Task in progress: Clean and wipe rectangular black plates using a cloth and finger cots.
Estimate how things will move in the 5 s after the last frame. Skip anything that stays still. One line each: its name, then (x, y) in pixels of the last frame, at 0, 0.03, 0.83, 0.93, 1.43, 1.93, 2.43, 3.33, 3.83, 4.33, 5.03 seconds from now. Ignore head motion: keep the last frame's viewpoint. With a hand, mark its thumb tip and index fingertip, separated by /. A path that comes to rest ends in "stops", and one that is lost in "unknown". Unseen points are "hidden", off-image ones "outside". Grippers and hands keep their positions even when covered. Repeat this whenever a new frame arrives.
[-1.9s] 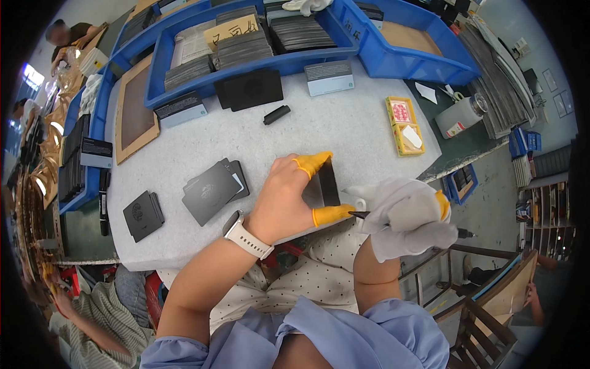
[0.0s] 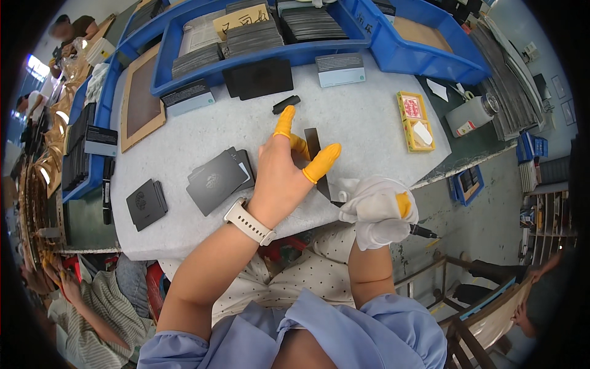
black marker pen: (413, 229) (413, 229) (414, 229) (413, 228) (419, 195) (337, 122) (332, 124) stops
white wiping cloth: (372, 199) (372, 199) (373, 201) (372, 199) (389, 193) (359, 107) (253, 208) (232, 50) (365, 220) (357, 239) (298, 240)
black plate with blue-striped back: (317, 164) (317, 164) (317, 165) (318, 164) (323, 163) (256, 216) (253, 243) (254, 141) (258, 84) stops
black rectangular plate: (216, 183) (216, 183) (216, 183) (216, 183) (216, 183) (216, 183) (216, 183) (216, 183) (221, 176) (240, 220) (264, 301)
right hand: (379, 235)/(359, 207) (374, 237)/(357, 207) (397, 238)/(360, 209) (394, 233)/(360, 208) (385, 165)/(405, 174) (357, 120)/(357, 97) (229, 246)/(230, 206) (214, 69)/(227, 43) (346, 228)/(361, 201) (317, 247)/(351, 214) (275, 257)/(282, 229)

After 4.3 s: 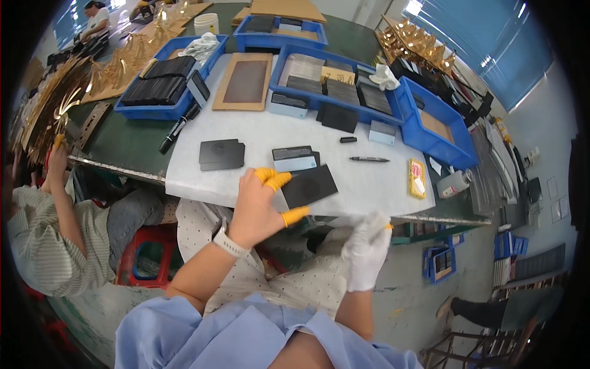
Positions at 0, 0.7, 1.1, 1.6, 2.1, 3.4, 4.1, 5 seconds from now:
white wiping cloth: (373, 226) (342, 211) (321, 225) (306, 247) (343, 226) (314, 228) (339, 223) (330, 250)
black rectangular plate: (309, 186) (301, 253) (294, 215) (303, 223) (295, 230) (284, 242) (240, 182) (219, 150)
left hand: (301, 210)/(289, 177) (291, 274)/(285, 238) (305, 266)/(281, 226) (292, 252)/(283, 214) (286, 248)/(279, 225) (275, 266)/(270, 236) (233, 205)/(228, 169) (284, 179)/(277, 147)
right hand: (349, 223)/(371, 212) (324, 218)/(330, 204) (298, 226)/(313, 215) (285, 232)/(295, 214) (333, 203)/(345, 192) (289, 243)/(308, 219) (326, 220)/(334, 214) (320, 252)/(325, 245)

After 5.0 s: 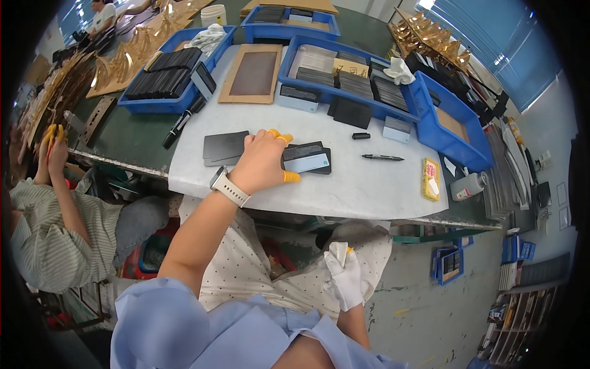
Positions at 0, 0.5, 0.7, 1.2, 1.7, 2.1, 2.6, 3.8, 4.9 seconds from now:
white wiping cloth: (338, 253) (362, 217) (390, 211) (390, 221) (352, 240) (319, 252) (336, 219) (363, 171) (357, 157)
black plate with blue-striped back: (305, 157) (325, 231) (314, 244) (306, 246) (335, 217) (310, 230) (296, 250) (275, 221) (227, 147)
left hand: (294, 177)/(287, 144) (306, 255)/(310, 207) (295, 263)/(295, 216) (289, 265)/(287, 220) (301, 261)/(275, 204) (299, 259)/(283, 216) (290, 271)/(282, 218) (267, 247)/(249, 188) (291, 175)/(292, 143)
right hand: (329, 254)/(334, 247) (341, 222)/(365, 209) (365, 207)/(376, 200) (372, 217)/(383, 215) (323, 239)/(332, 226) (290, 244)/(302, 231) (309, 222)/(329, 210) (367, 145)/(367, 147) (353, 150)/(355, 148)

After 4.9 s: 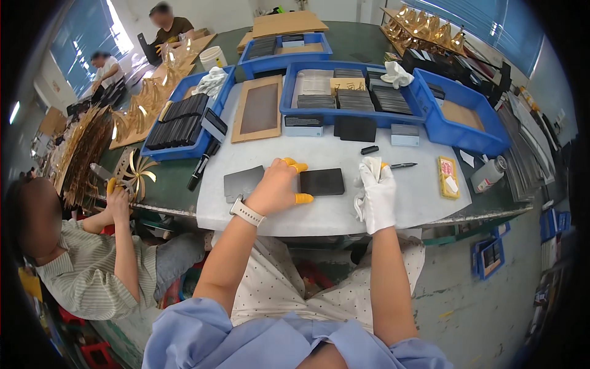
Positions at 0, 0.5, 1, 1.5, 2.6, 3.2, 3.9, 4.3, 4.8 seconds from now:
white wiping cloth: (369, 173) (372, 172) (373, 172) (356, 186) (381, 226) (378, 229) (388, 238) (372, 227) (377, 226)
black rectangular plate: (321, 182) (321, 180) (319, 175) (321, 214) (311, 263) (256, 184) (245, 184) stops
black rectangular plate: hidden hidden hidden (317, 182) (317, 182) (317, 182) (322, 186) (335, 246) (328, 269)
left hand: (310, 200)/(306, 170) (310, 200)/(303, 170) (311, 195)/(298, 166) (317, 237)/(305, 206) (309, 284)/(299, 249) (284, 200)/(271, 163) (311, 208)/(302, 178) (327, 270)/(319, 239) (320, 289)/(312, 258)
right hand: (363, 166)/(365, 164) (365, 166)/(367, 163) (368, 163)/(370, 162) (342, 185)/(354, 169) (369, 224)/(373, 214) (367, 227)/(370, 222) (375, 235)/(379, 229) (352, 233)/(367, 216) (352, 229)/(370, 216)

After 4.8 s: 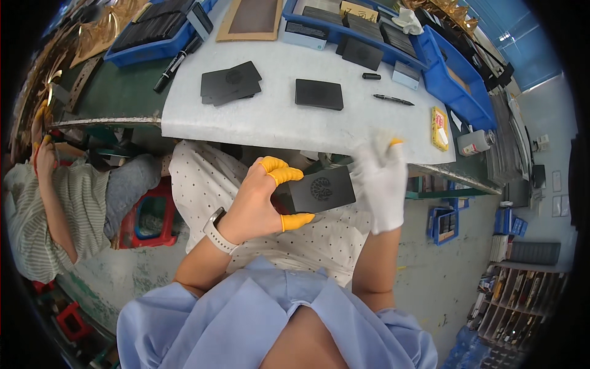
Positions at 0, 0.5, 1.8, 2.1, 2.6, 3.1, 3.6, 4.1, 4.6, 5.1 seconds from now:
white wiping cloth: (378, 149) (386, 158) (376, 145) (387, 145) (385, 112) (381, 110) (381, 107) (387, 109) (366, 126) (376, 150)
black rectangular plate: (322, 190) (318, 189) (315, 178) (309, 166) (227, 75) stops
black rectangular plate: (319, 93) (319, 93) (319, 93) (319, 93) (319, 93) (319, 93) (316, 85) (318, 87) (324, 150) (311, 170)
left hand: (306, 216)/(300, 176) (302, 218)/(295, 174) (300, 211)/(275, 150) (292, 203)/(264, 142) (227, 114)/(188, 75) (305, 118)/(303, 82) (303, 112)/(296, 75) (306, 110)/(297, 74) (315, 173)/(305, 136) (300, 197)/(288, 159)
right hand: (353, 147)/(368, 139) (371, 157)/(378, 146) (348, 145)/(365, 130) (380, 134)/(389, 129) (378, 102)/(385, 99) (374, 102)/(378, 98) (374, 100)/(377, 97) (380, 101)/(387, 96) (366, 112)/(371, 108) (360, 143)/(372, 129)

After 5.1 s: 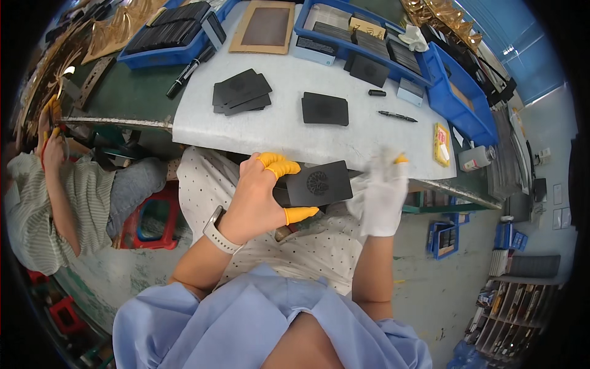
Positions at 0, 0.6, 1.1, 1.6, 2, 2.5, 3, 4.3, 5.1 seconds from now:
white wiping cloth: (381, 166) (386, 165) (381, 135) (379, 134) (386, 139) (375, 180) (378, 188) (350, 189) (340, 202)
black rectangular plate: (319, 184) (323, 185) (259, 94) (245, 90) stops
black rectangular plate: (325, 109) (325, 109) (325, 109) (325, 111) (337, 161) (321, 192) (315, 198) (315, 212) (308, 204)
left hand: (306, 209)/(297, 172) (313, 211)/(303, 170) (269, 120)/(256, 81) (312, 135)/(304, 101) (321, 188)/(314, 150) (309, 219)/(299, 179) (307, 225)/(293, 186) (302, 237)/(295, 198) (304, 230)/(291, 191)
right hand: (366, 159)/(378, 146) (375, 158)/(382, 149) (370, 131)/(377, 125) (369, 130)/(375, 127) (372, 136)/(374, 124) (357, 174)/(374, 165) (376, 178)/(384, 169) (331, 200)/(339, 179) (334, 220)/(337, 201)

